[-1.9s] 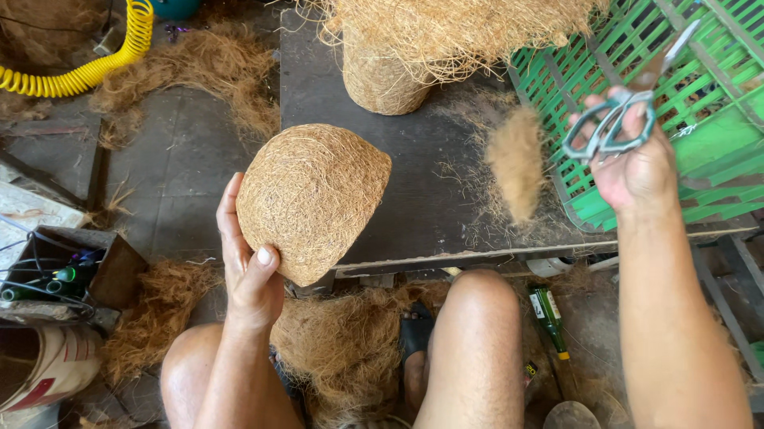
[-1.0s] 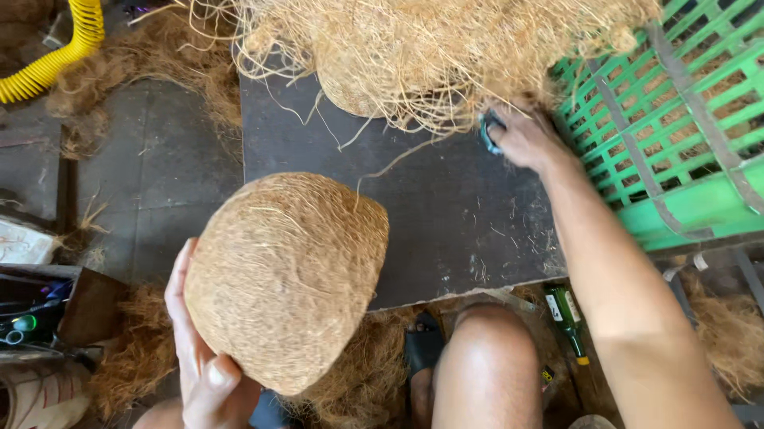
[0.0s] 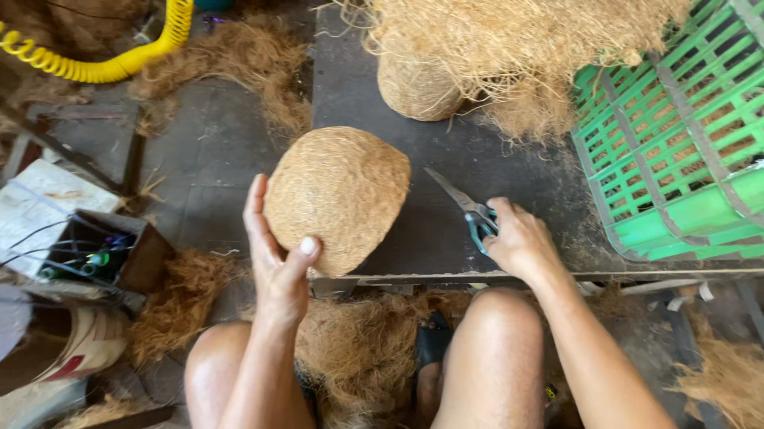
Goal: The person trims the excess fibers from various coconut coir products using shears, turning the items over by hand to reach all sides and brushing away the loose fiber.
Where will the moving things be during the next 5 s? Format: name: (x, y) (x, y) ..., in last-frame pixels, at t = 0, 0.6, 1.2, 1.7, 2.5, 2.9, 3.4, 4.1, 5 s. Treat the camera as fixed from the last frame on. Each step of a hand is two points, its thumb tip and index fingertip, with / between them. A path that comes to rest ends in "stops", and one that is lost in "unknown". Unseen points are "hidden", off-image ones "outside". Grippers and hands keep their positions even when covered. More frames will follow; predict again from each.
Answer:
coconut coir bowl: (335, 199) (262, 194) (310, 203) (363, 236) (372, 248) (399, 280) (400, 272) (404, 263) (368, 257)
teal-handled shears: (467, 207) (523, 248) (547, 267) (484, 256) (489, 257) (503, 214) (479, 223) (470, 209) (472, 233)
left hand: (308, 244)/(254, 180) (213, 264)/(205, 190) (267, 265)/(242, 181) (311, 293)/(285, 186) (317, 302)/(297, 190) (348, 332)/(336, 205) (365, 321)/(346, 218) (355, 340)/(326, 221) (368, 285)/(343, 231)
right hand: (489, 237)/(489, 202) (523, 287)/(527, 240) (539, 307)/(545, 263) (500, 306)/(498, 248) (517, 296)/(510, 249) (494, 251)/(486, 210) (478, 254)/(465, 249) (467, 267)/(457, 233) (466, 269)/(476, 230)

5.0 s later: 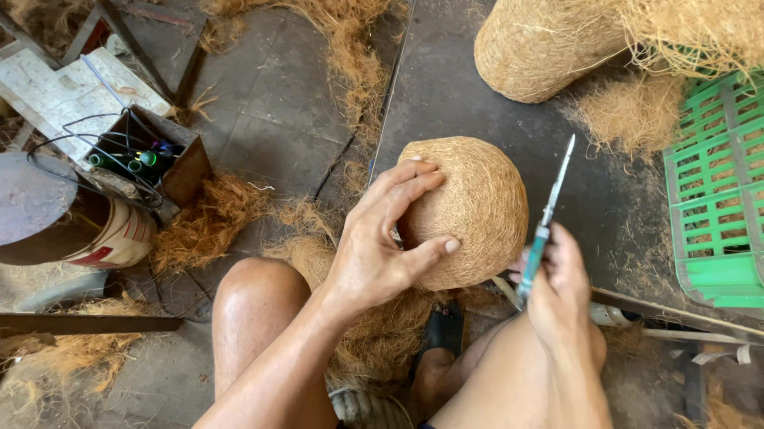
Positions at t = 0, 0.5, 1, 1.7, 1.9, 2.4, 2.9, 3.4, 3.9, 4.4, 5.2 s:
coconut coir bowl: (463, 212) (474, 213) (475, 214) (456, 205) (450, 204) (455, 197) (469, 196) (509, 196) (490, 192) (482, 195) (479, 197)
teal-handled shears: (544, 224) (566, 274) (575, 276) (540, 240) (504, 234) (520, 224) (531, 229) (546, 226) (531, 233) (527, 244) (535, 250)
left hand: (456, 242)/(442, 178) (482, 257)/(467, 189) (483, 258)/(468, 191) (436, 227)/(413, 159) (454, 266)/(413, 155) (450, 242)/(423, 144) (486, 241)/(471, 137) (490, 284)/(465, 170) (484, 262)/(432, 155) (474, 264)/(425, 159) (471, 266)/(419, 158)
right hand: (528, 259)/(547, 222) (580, 318)/(604, 258) (600, 315)/(613, 266) (520, 277)/(531, 242) (489, 264)/(496, 230) (509, 256)/(514, 227) (519, 260)/(525, 227) (523, 264)/(540, 216) (518, 271)/(530, 224) (518, 280)/(538, 235) (528, 286)/(547, 242)

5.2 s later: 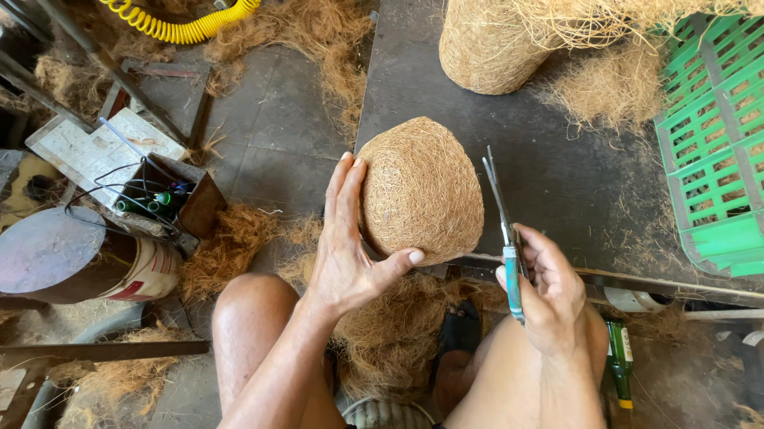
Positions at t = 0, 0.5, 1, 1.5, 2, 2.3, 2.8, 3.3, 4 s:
coconut coir bowl: (419, 191) (415, 190) (415, 191) (431, 199) (414, 215) (411, 215) (410, 195) (429, 192) (447, 203)
teal-handled shears: (506, 236) (502, 244) (501, 244) (526, 238) (491, 245) (499, 245) (513, 253) (560, 249) (561, 269)
left hand: (420, 257)/(360, 163) (414, 253)/(354, 162) (414, 252)/(355, 162) (424, 272)/(369, 165) (406, 258)/(356, 173) (401, 258)/(356, 164) (421, 280)/(360, 175) (435, 272)/(400, 221) (440, 274)/(458, 269)
right hand: (502, 273)/(518, 227) (499, 278)/(512, 233) (499, 277)/(514, 235) (513, 287)/(530, 233) (484, 287)/(503, 236) (493, 289)/(515, 240) (531, 293)/(539, 241) (535, 288)/(572, 241) (553, 305)/(588, 243)

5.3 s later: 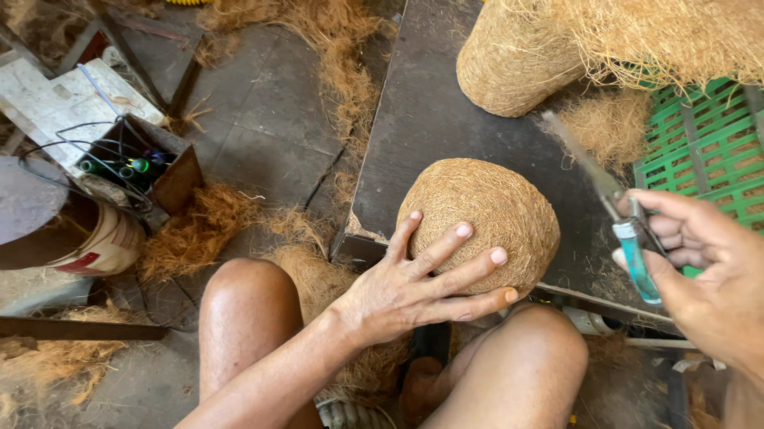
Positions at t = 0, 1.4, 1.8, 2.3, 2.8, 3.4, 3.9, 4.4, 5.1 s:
coconut coir bowl: (479, 229) (474, 222) (443, 199) (439, 199) (439, 192) (438, 182) (459, 202) (444, 201) (437, 194)
teal-handled shears: (615, 209) (573, 251) (546, 243) (543, 226) (559, 223) (572, 209) (536, 234) (520, 251) (577, 228)
left hand: (455, 280)/(510, 293) (455, 279)/(401, 175) (441, 271)/(381, 158) (441, 274)/(384, 156) (447, 277)/(390, 161) (446, 267)/(422, 197) (460, 323)/(435, 226) (422, 268)/(380, 159) (438, 285)/(412, 194)
right hand: (622, 256)/(630, 195) (522, 290)/(558, 241) (545, 292)/(562, 228) (577, 254)/(566, 208) (585, 260)/(586, 206) (556, 248)/(584, 201) (507, 276)/(539, 228) (476, 283)/(534, 238) (601, 278)/(612, 208)

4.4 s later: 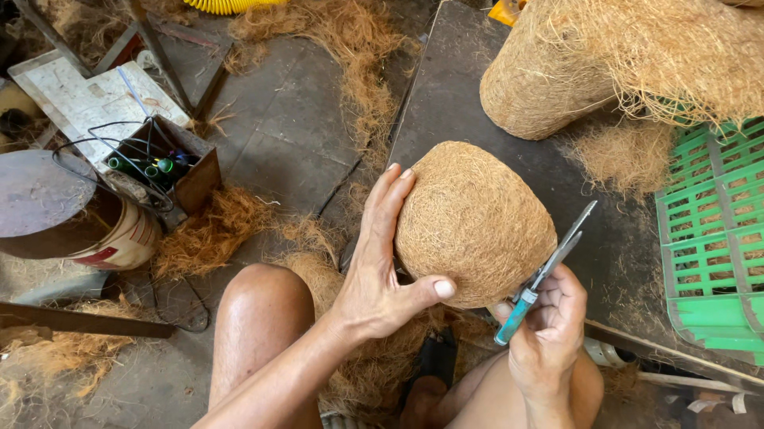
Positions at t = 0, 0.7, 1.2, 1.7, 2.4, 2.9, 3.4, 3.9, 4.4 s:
coconut coir bowl: (473, 224) (467, 216) (463, 215) (463, 210) (462, 177) (462, 211) (463, 215) (457, 217) (464, 216)
teal-handled shears: (541, 276) (604, 258) (596, 259) (619, 252) (549, 199) (572, 207) (576, 209) (571, 207) (576, 210)
left hand: (448, 290)/(410, 178) (461, 307)/(442, 215) (459, 305)/(442, 216) (459, 298)/(425, 199) (385, 211)/(379, 167) (414, 205)/(389, 166) (412, 211)/(396, 175) (415, 209)/(397, 182) (403, 205)/(402, 175)
right hand: (494, 306)/(556, 264) (627, 312)/(642, 241) (626, 313)/(633, 243) (599, 309)/(645, 242) (525, 235)/(537, 207) (572, 234)/(548, 213) (574, 237)/(549, 212) (569, 238)/(544, 212) (582, 246)/(549, 213)

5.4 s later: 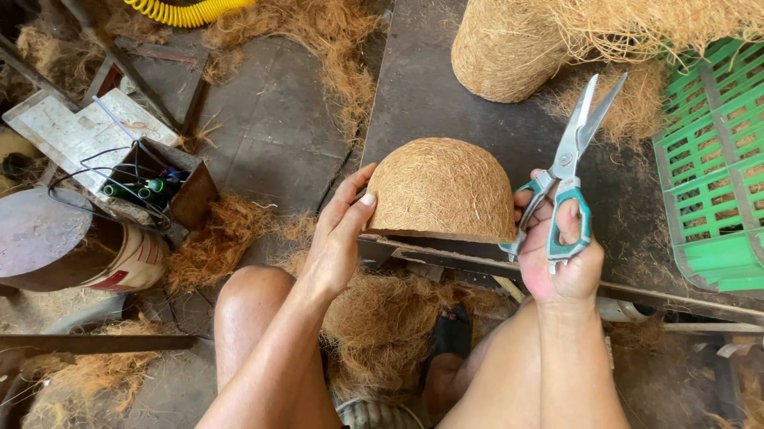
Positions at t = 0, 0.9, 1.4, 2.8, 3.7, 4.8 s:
coconut coir bowl: (441, 191) (436, 203) (436, 205) (435, 204) (419, 171) (439, 192)
teal-handled shears: (565, 167) (570, 286) (570, 282) (581, 279) (514, 207) (508, 240)
left hand: (371, 199)/(376, 167) (380, 210)/(379, 165) (380, 209)/(382, 166) (379, 207)/(383, 167) (390, 218)/(329, 131) (431, 259)/(363, 150)
right hand: (572, 205)/(538, 174) (600, 321)/(597, 268) (602, 310)/(596, 261) (614, 302)/(606, 260) (529, 231)/(530, 203) (506, 212)/(503, 153)

